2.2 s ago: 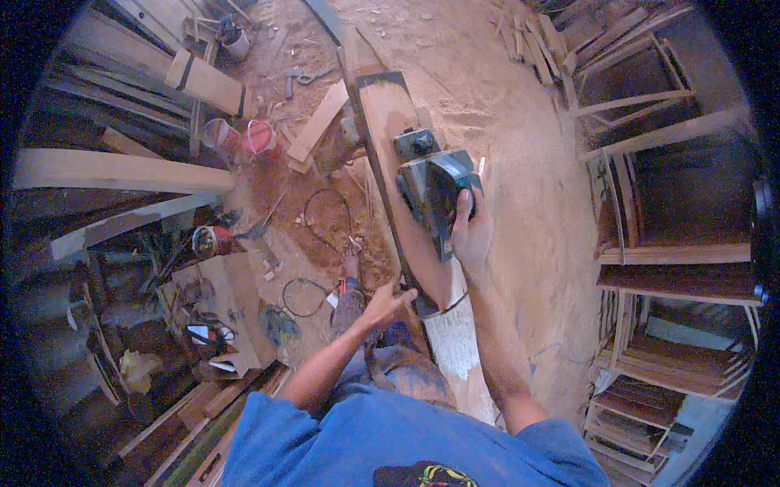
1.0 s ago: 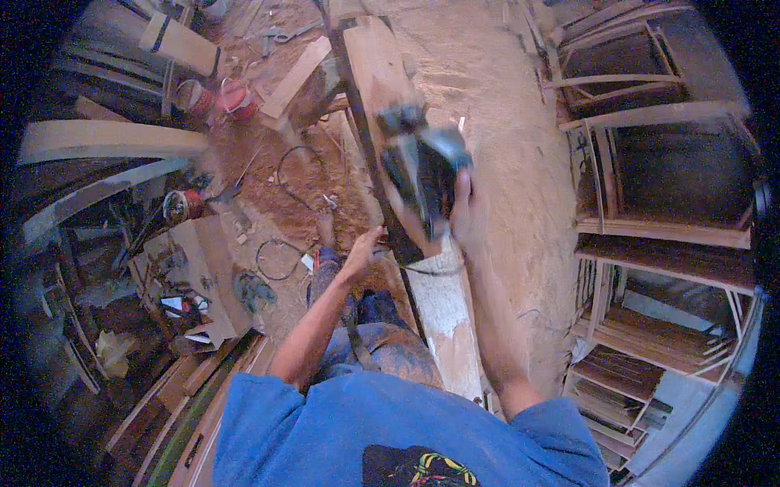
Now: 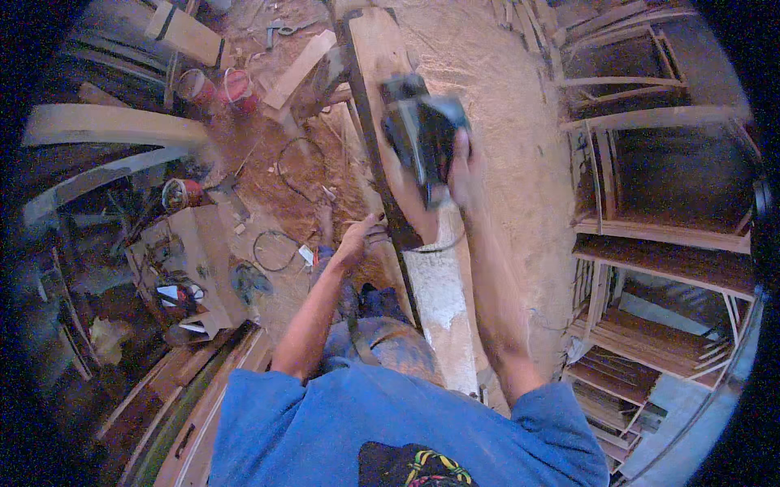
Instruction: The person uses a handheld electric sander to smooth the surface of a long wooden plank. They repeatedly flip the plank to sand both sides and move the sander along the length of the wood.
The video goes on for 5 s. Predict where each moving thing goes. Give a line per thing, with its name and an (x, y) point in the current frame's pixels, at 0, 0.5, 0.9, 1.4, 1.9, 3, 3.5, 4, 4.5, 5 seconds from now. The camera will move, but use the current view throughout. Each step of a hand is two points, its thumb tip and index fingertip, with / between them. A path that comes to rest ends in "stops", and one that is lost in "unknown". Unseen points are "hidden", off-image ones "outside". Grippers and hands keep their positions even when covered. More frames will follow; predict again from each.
dark teal electric sander (planer): (422, 134) (435, 241) (405, 129) (429, 266) (383, 122) (451, 268) (455, 261) (449, 244) (428, 155) (397, 59)
left hand: (370, 213)/(382, 215) (367, 211)/(381, 213) (368, 212)/(384, 217) (362, 212)/(383, 216) (322, 240)/(337, 237) (436, 240)/(443, 215) (449, 229)/(444, 205) (388, 171)/(381, 169) (368, 177)/(363, 174) (387, 192)/(368, 174)
right hand: (457, 136)/(449, 135) (469, 265)/(466, 246) (443, 127)/(435, 126) (461, 310)/(458, 289) (415, 112)/(420, 111) (471, 299)/(469, 285) (468, 289)/(471, 274) (470, 274)/(470, 260) (452, 168)/(455, 163) (428, 59)/(430, 64)

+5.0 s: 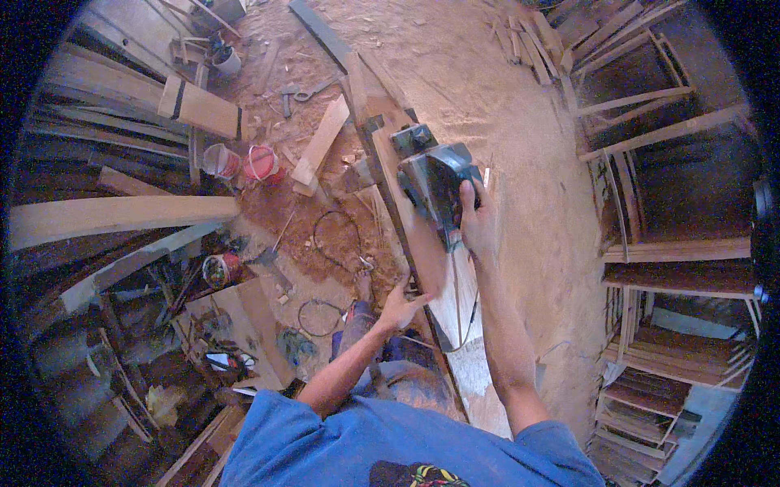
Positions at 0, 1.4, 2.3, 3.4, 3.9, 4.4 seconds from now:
dark teal electric sander (planer): (435, 180) (405, 132) (416, 190) (459, 269) (408, 110) (459, 242)
left hand: (430, 296)/(411, 273) (414, 284)/(423, 290) (402, 282)/(418, 288) (398, 277)/(418, 287) (400, 277)/(415, 288) (385, 275)/(400, 276)
right hand: (465, 185)/(466, 179) (437, 130)/(439, 132) (445, 201)/(450, 198) (491, 301)/(490, 286) (440, 102)/(443, 107) (493, 262)/(488, 257)

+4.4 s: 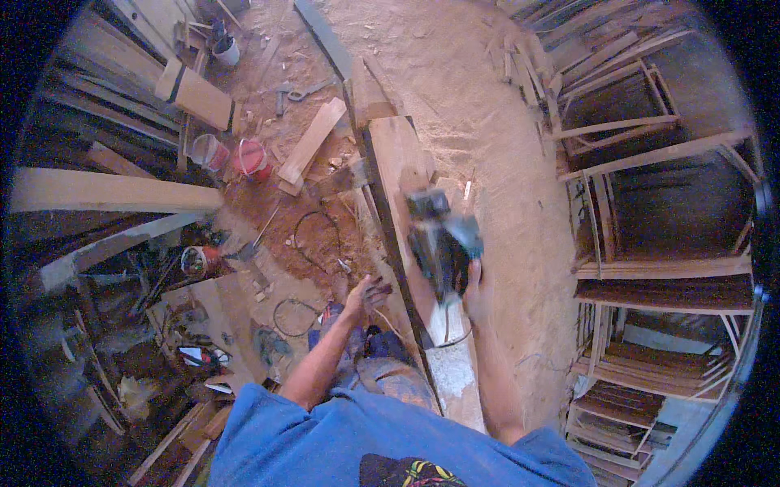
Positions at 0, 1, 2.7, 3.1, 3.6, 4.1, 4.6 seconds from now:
dark teal electric sander (planer): (441, 242) (471, 383) (468, 388) (463, 381) (463, 385) (464, 387) (468, 392)
thick pale wooden plank: (406, 201) (421, 245) (428, 304) (464, 311) (475, 302) (474, 307) (467, 301)
left hand: (366, 273)/(380, 276) (412, 313)/(407, 306) (400, 371)/(407, 359) (447, 365)/(462, 339) (456, 359)/(475, 337) (458, 386)/(474, 325) (439, 367)/(456, 321)
right hand: (473, 262)/(468, 258) (484, 395)/(480, 390) (484, 406)/(477, 398) (481, 395)/(482, 387) (481, 400)/(480, 391) (481, 401)/(481, 392) (482, 404)/(479, 400)

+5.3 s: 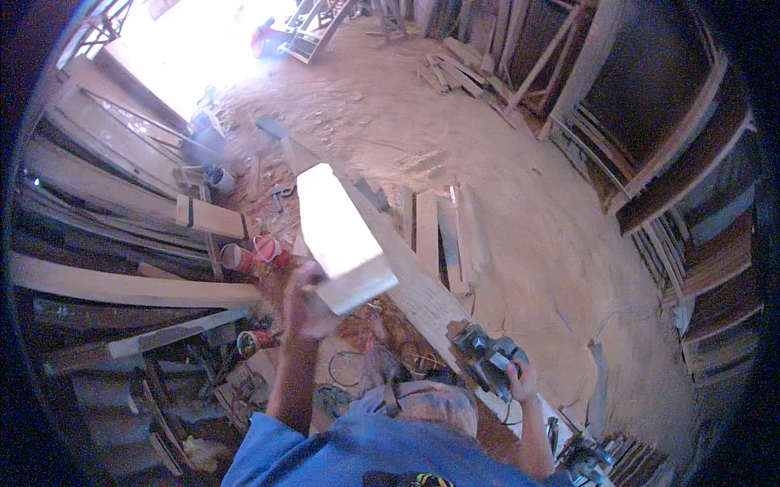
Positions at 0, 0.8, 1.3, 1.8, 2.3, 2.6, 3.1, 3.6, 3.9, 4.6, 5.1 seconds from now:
dark teal electric sander (planer): (487, 359) (486, 358) (486, 358) (486, 358) (488, 358) (487, 360) (484, 359) (485, 359) (483, 359) (490, 360) (470, 338)
thick pale wooden plank: (339, 234) (362, 239) (356, 243) (349, 238) (341, 217) (340, 215) (338, 215) (336, 217) (340, 218) (348, 230) (349, 226)
left hand: (317, 268)/(336, 259) (300, 266)/(279, 241) (405, 315)/(402, 308) (356, 291)/(377, 282) (304, 250)/(340, 232) (301, 248)/(339, 226) (295, 245)/(332, 222) (288, 244)/(329, 220) (301, 247)/(340, 231) (419, 315)/(406, 282) (399, 317)/(389, 295)
right hand: (506, 367)/(510, 365) (460, 267)/(465, 224) (430, 299)/(434, 289) (501, 320)/(502, 313) (517, 343)/(517, 339) (514, 343)/(514, 341) (514, 343)/(513, 342) (513, 344)/(511, 343) (514, 345)/(513, 343) (512, 363)/(514, 373) (469, 362)/(483, 351)

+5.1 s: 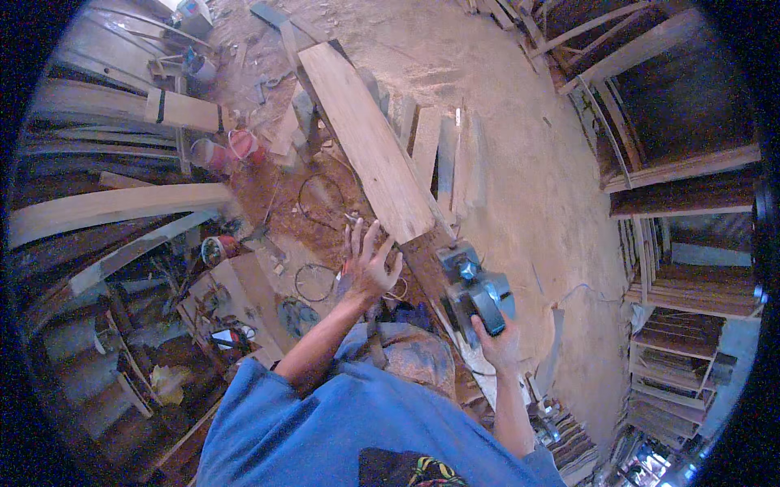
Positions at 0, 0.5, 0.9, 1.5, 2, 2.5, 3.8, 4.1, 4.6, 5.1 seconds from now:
dark teal electric sander (planer): (474, 292) (443, 253) (444, 248) (427, 228) (416, 197) (438, 226) (399, 161) (429, 218) (396, 164) (436, 268)
left hand: (398, 253)/(392, 227) (421, 229)/(435, 207) (426, 220)/(424, 197) (377, 219)/(379, 216) (380, 218)/(380, 215) (383, 219)/(378, 213) (385, 218)/(384, 216) (372, 215)/(385, 217) (370, 216)/(385, 217) (358, 218)/(375, 220)
right hand: (469, 319)/(483, 308) (468, 259)/(460, 244) (464, 256)/(455, 243) (457, 229)/(448, 216) (441, 205)/(442, 197) (468, 242)/(459, 233) (427, 157)/(425, 161) (459, 227)/(449, 232) (422, 164)/(416, 175) (464, 293)/(455, 280)

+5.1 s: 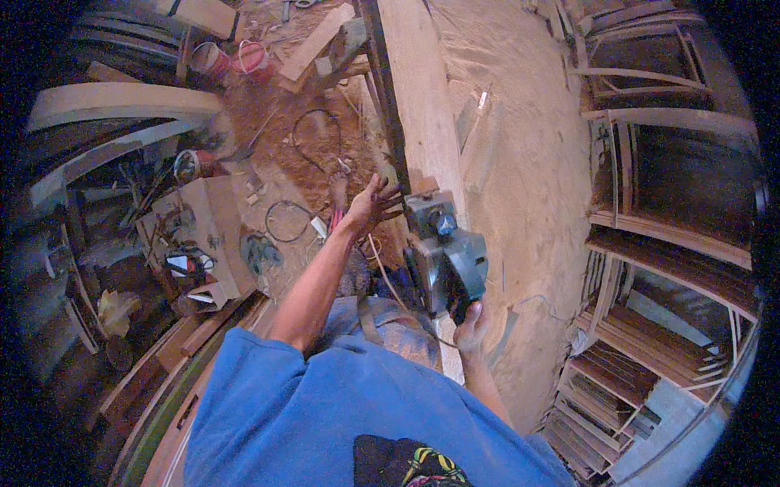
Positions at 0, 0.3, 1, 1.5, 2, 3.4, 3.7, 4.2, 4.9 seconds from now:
dark teal electric sander (planer): (444, 253) (433, 133) (428, 184) (435, 250) (433, 124) (457, 164) (451, 93) (427, 12) (438, 92)
left hand: (376, 174)/(387, 179) (374, 173)/(389, 178) (294, 242)/(297, 243) (302, 249)/(304, 250) (296, 247)/(298, 247) (391, 192)/(386, 185) (413, 190)/(398, 170) (410, 202)/(396, 188) (413, 206)/(400, 188)
right hand: (476, 294)/(465, 275) (474, 148)/(459, 159) (456, 210)/(449, 207) (464, 289)/(452, 276) (464, 132)/(456, 138) (480, 181)/(477, 182) (480, 95)/(471, 104) (456, 3)/(447, 23) (469, 106)/(461, 114)

